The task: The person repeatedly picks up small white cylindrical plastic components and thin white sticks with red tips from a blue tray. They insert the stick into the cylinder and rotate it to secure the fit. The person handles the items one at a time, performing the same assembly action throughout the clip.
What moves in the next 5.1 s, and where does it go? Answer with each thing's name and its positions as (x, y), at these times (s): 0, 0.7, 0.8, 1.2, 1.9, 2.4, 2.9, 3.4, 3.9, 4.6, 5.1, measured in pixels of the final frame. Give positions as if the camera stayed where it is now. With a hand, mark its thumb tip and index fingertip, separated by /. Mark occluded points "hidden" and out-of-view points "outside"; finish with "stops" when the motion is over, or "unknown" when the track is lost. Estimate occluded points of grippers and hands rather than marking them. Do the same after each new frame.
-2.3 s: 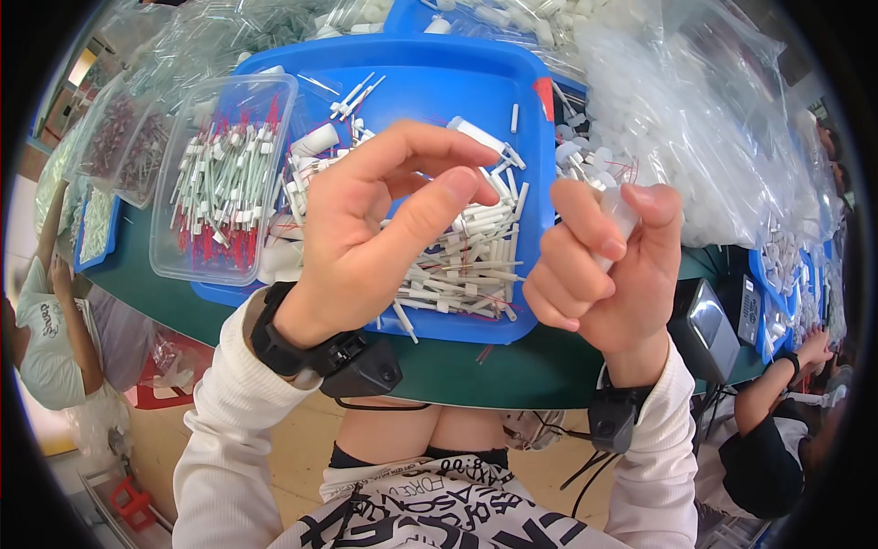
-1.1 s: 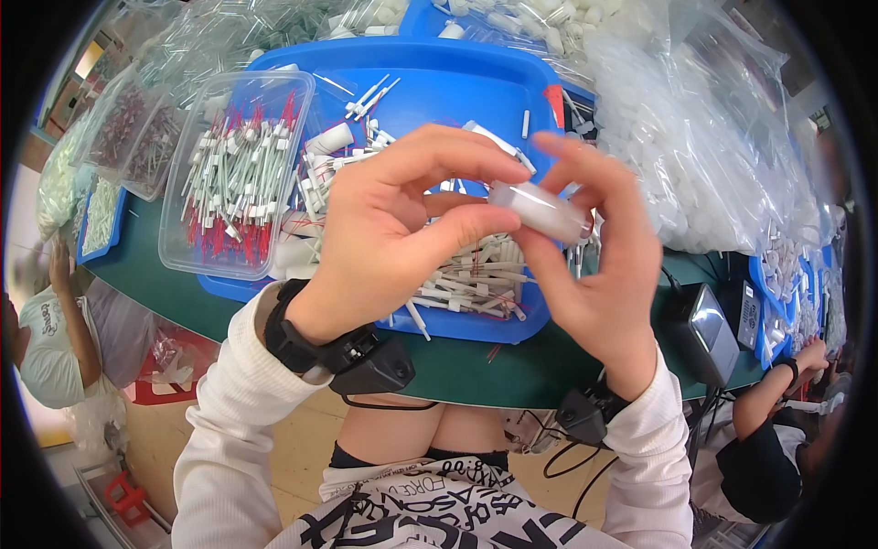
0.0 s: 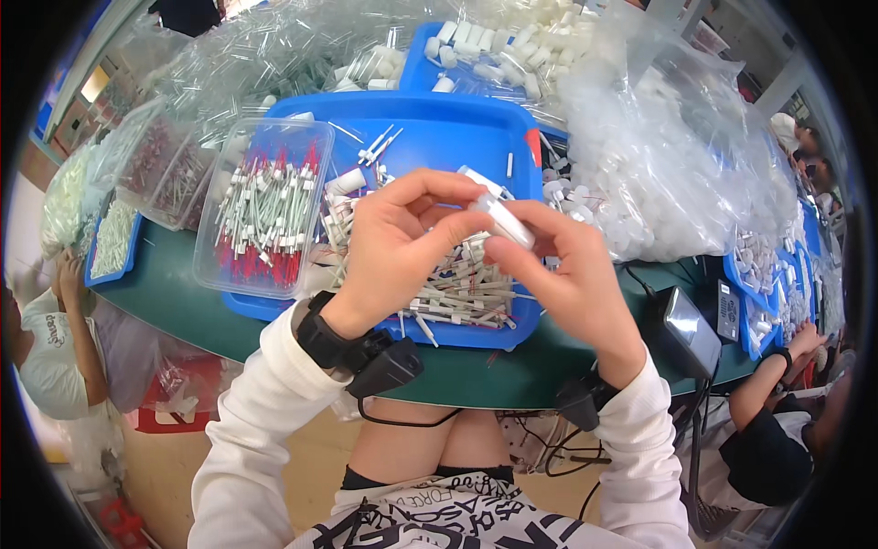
white cylinder in clear capped sleeve: (505, 221) (483, 140) (476, 170) stops
white plastic cylinder: hidden hidden hidden hidden hidden hidden (466, 180) (482, 213) (495, 276) (503, 241) (509, 245)
translucent cap with thin white sticks: hidden hidden hidden hidden hidden hidden hidden hidden (549, 176) (537, 199) (532, 219)
clear plastic sleeve: hidden hidden hidden hidden hidden hidden hidden hidden hidden (615, 251) (590, 256)
left hand: (474, 218)/(473, 189) (447, 194)/(417, 130) (446, 197)/(416, 134) (456, 206)/(444, 159) (458, 206)/(448, 162) (458, 206)/(448, 161) (461, 194)/(472, 167) (465, 214)/(466, 189) (501, 298)/(488, 258) (497, 267)/(503, 232) (499, 261)/(520, 232)
right hand: (512, 235)/(503, 207) (487, 146)/(497, 136) (493, 147)/(495, 142) (514, 97)/(494, 86) (537, 44)/(539, 49) (495, 66)/(500, 55) (552, 177)/(576, 176) (600, 159)/(630, 185) (547, 192)/(581, 207) (539, 217)/(586, 234) (539, 214)/(578, 222)

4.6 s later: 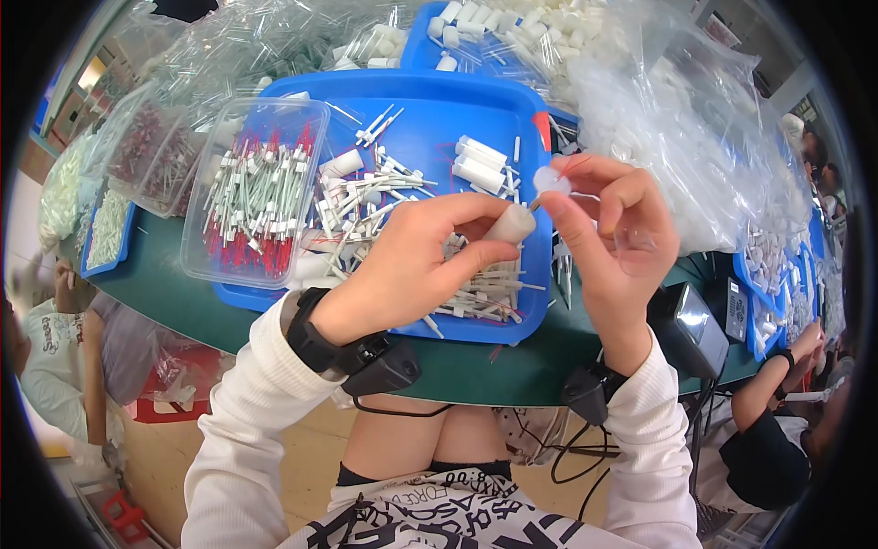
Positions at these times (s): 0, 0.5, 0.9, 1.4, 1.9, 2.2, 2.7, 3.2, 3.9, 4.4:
white plastic cylinder: (510, 228) (518, 232) (511, 248) (497, 199) (514, 198) (493, 181) (499, 187) (509, 183) (519, 206) (519, 209)
translucent cap with thin white sticks: (550, 183) (544, 204) (523, 221) (470, 180) (470, 189) (449, 177) (456, 184) (470, 183) (482, 197) (482, 198)
clear plastic sleeve: (634, 243) (606, 247) (585, 250) (560, 254) (591, 232) (587, 195) (573, 202) (535, 181) (522, 207) (521, 210)
left hand: (504, 256)/(511, 218) (507, 249)/(529, 218) (504, 255)/(527, 227) (497, 213)/(494, 158) (497, 211)/(507, 173) (474, 186)/(485, 161) (476, 185)/(493, 173) (475, 194)/(490, 157) (470, 215)/(481, 172) (467, 214)/(489, 180)
right hand: (552, 202)/(602, 223) (552, 199)/(593, 210) (522, 219)/(564, 224) (510, 231)/(541, 229) (584, 215)/(585, 196) (570, 196)/(579, 180) (539, 217)/(586, 186) (544, 203)/(564, 168) (523, 229)/(524, 188) (522, 225)/(526, 185)

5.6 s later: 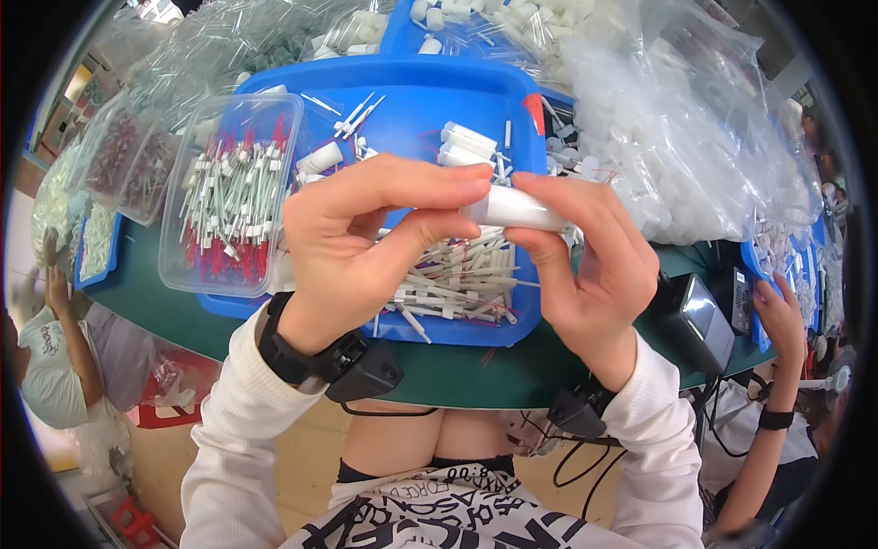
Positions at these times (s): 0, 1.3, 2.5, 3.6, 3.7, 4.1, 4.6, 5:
white plastic cylinder: (521, 209) (525, 201) (564, 224) (510, 253) (506, 255) (494, 185) (504, 190) (533, 218)
translucent cap with thin white sticks: (476, 203) (486, 181) (573, 189) (509, 216) (505, 221) (445, 178) (458, 176) (525, 189)
clear plastic sleeve: (524, 209) (528, 202) (564, 224) (510, 256) (506, 258) (497, 186) (507, 192) (535, 221)
left hand: (449, 221)/(471, 190) (472, 214)/(477, 169) (476, 211)/(479, 148) (488, 240)/(507, 179) (486, 244)/(508, 179) (469, 209)/(458, 138) (472, 208)/(461, 123) (478, 223)/(438, 95)
right hand: (515, 222)/(529, 182) (516, 214)/(529, 168) (590, 168)/(577, 237) (573, 177)/(487, 214) (575, 179)/(477, 204) (559, 214)/(570, 166) (556, 203)/(539, 180) (572, 172)/(512, 205)

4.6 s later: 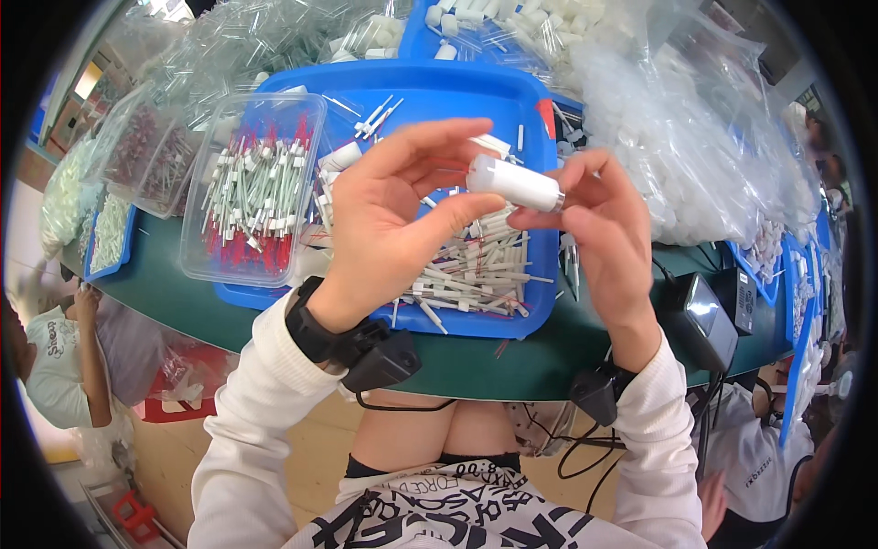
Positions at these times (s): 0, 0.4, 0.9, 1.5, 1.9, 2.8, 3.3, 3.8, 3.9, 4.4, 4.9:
white plastic cylinder: (520, 185) (546, 208) (593, 213) (534, 136) (481, 123) stops
translucent cap with thin white sticks: (479, 173) (539, 184) (604, 193) (510, 126) (463, 115) stops
clear plastic sleeve: (523, 187) (548, 211) (593, 213) (534, 136) (482, 125) stops
translucent cap with thin white sticks: hidden hidden hidden hidden hidden (395, 105) (369, 107) (420, 123) (437, 131) (454, 156) (459, 163)
white plastic cylinder: hidden hidden hidden hidden hidden hidden (446, 58) (551, 113) (565, 140) (553, 157) (549, 160)
left hand: (486, 204)/(477, 126) (493, 218)/(457, 99) (488, 222)/(490, 131) (427, 153)/(429, 121) (438, 150)/(448, 117) (397, 105)/(420, 93) (376, 103)/(391, 100) (434, 140)/(431, 100) (453, 148)/(452, 105) (456, 174)/(467, 134) (463, 184)/(474, 137)
right hand: (564, 200)/(549, 179) (579, 172)/(523, 202) (608, 175)/(597, 229) (515, 145)/(528, 119) (583, 180)/(576, 161) (455, 54)/(435, 49) (461, 61)/(442, 54) (569, 120)/(553, 90) (580, 152)/(569, 120) (570, 170)/(564, 139) (575, 178)/(565, 145)

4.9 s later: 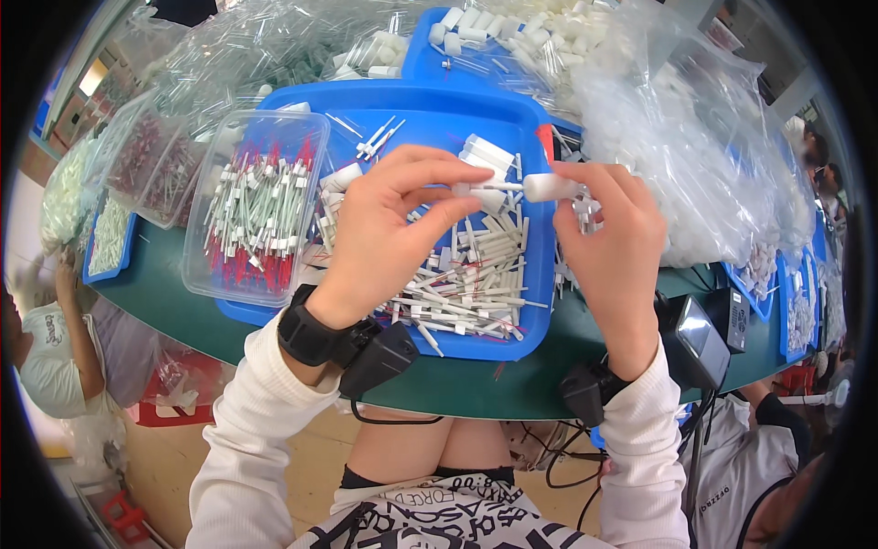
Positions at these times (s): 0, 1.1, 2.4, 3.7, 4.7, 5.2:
translucent cap with thin white sticks: (462, 188) (486, 211) (490, 218) (448, 199) (493, 217) (497, 222)
white plastic cylinder: (550, 187) (569, 224) (542, 218) (488, 200) (527, 224) (529, 228)
clear plastic sleeve: (587, 213) hidden hidden (567, 216) (529, 225) (532, 228)
left hand: (465, 209)/(478, 163) (474, 230)/(486, 189) (477, 236)/(491, 198) (486, 209)/(490, 182) (482, 229)/(494, 194) (475, 236)/(493, 208)
right hand: (575, 204)/(566, 172) (538, 242)/(549, 186) (555, 233)/(546, 203) (542, 233)/(547, 183) (524, 240)/(529, 202) (521, 243)/(520, 205)

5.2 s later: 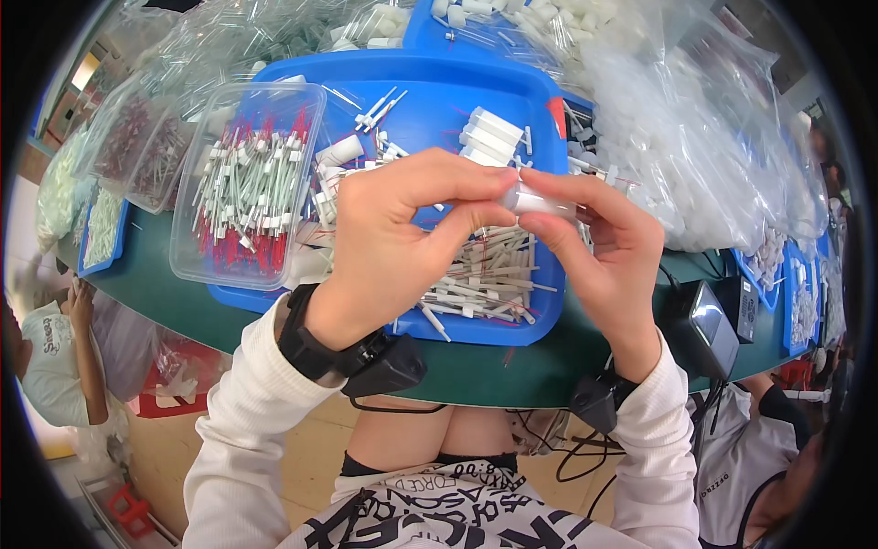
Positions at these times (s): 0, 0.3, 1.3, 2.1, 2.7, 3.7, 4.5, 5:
translucent cap with thin white sticks: (510, 196) (520, 191) (520, 202) (520, 198) (523, 187) (627, 190) (613, 187) (630, 198)
white plastic cylinder: (545, 203) (559, 204) (562, 213) (561, 204) (558, 207) (619, 219) (609, 223) (621, 237)
clear plastic sleeve: (547, 203) (562, 205) (565, 214) (564, 205) (561, 208) (619, 221) (609, 226) (621, 238)
left hand: (486, 211)/(506, 181) (501, 206)/(518, 170) (497, 228)/(512, 176) (498, 219)/(520, 170) (505, 212)/(495, 114) (467, 149)/(497, 139) (489, 165)/(509, 144) (491, 172)/(511, 148)
right hand: (535, 219)/(535, 178) (540, 212)/(553, 173) (544, 226)/(565, 180) (544, 221)/(550, 176) (544, 221)/(563, 180) (641, 164)/(608, 197) (631, 164)/(597, 181) (639, 187)/(625, 224)

